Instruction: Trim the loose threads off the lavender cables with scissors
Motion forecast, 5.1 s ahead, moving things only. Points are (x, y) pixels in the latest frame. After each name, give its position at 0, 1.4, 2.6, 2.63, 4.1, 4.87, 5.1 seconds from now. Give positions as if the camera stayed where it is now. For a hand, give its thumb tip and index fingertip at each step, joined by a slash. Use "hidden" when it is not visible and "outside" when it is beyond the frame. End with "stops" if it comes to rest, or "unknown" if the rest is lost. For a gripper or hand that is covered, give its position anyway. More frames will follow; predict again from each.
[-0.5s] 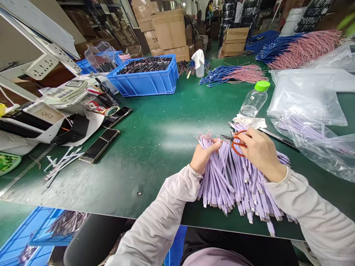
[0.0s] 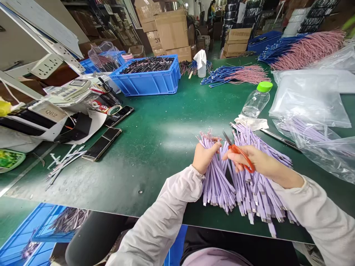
left hand: (221, 143)/(221, 141) (223, 146)/(222, 139) (228, 147)/(223, 147) (228, 147)/(223, 147) (226, 147)/(225, 144) (227, 149)/(224, 148) (226, 147)/(222, 147)
right hand: (228, 155)/(226, 160) (226, 156)/(225, 161) (235, 147)/(226, 141) (236, 146)/(226, 142) (230, 148)/(226, 146) (235, 149)/(229, 148) (235, 148)/(231, 148)

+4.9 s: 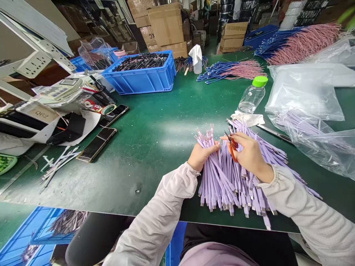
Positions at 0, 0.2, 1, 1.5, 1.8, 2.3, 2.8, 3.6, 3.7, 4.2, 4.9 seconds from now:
orange-handled scissors: (232, 145) (233, 144) (231, 147) (236, 139) (242, 133) (242, 130) (232, 143) (232, 140) (231, 141) (233, 141) (236, 140)
right hand: (231, 145)/(225, 145) (231, 144)/(226, 144) (239, 148)/(233, 149) (235, 140)/(232, 142) (234, 133)/(228, 122) (240, 131)/(234, 129) (229, 143)/(222, 139) (235, 142)/(230, 137) (238, 143)/(231, 137) (238, 141)/(232, 138) (228, 139)/(226, 135)

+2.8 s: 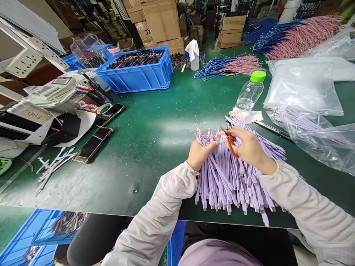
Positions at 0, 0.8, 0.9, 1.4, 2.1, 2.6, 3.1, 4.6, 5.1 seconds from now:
right hand: (227, 140)/(220, 136) (233, 139)/(228, 135) (236, 140)/(229, 134) (237, 138)/(231, 135) (226, 136)/(224, 133) (229, 137)/(223, 133) (231, 137)/(224, 135) (236, 138)/(230, 138) (235, 139)/(229, 138)

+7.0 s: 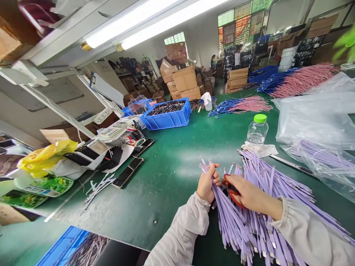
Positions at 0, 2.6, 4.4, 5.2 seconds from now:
orange-handled scissors: (232, 192) (242, 183) (237, 166) (239, 159)
bunch of lavender cables: (225, 208) (220, 186) hidden hidden
left hand: (216, 162)/(217, 166) (228, 166)/(228, 168) unknown
right hand: (232, 191)/(225, 188) (239, 180)/(235, 173) (230, 172)/(235, 171) (232, 171)/(235, 158)

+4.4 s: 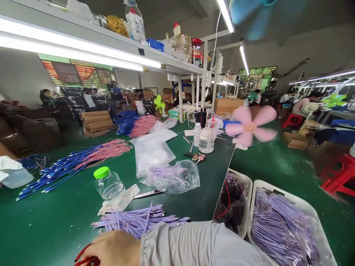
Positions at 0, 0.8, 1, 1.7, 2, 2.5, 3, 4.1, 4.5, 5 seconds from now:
orange-handled scissors: (86, 259) (84, 247) (96, 251) (99, 253) (98, 255) (97, 257) (96, 256) (89, 263) (87, 265) outside
right hand: outside outside/(76, 252) outside/(81, 247) (88, 263)/(76, 263) (91, 259)/(78, 263) (90, 265)/outside (99, 257)/(92, 253) outside outside outside

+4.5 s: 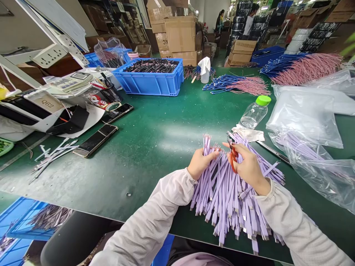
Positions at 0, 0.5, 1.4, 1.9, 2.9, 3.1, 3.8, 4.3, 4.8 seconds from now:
orange-handled scissors: (232, 154) (232, 155) (234, 154) (233, 155) (240, 149) (241, 149) (234, 155) (233, 156) (238, 152)

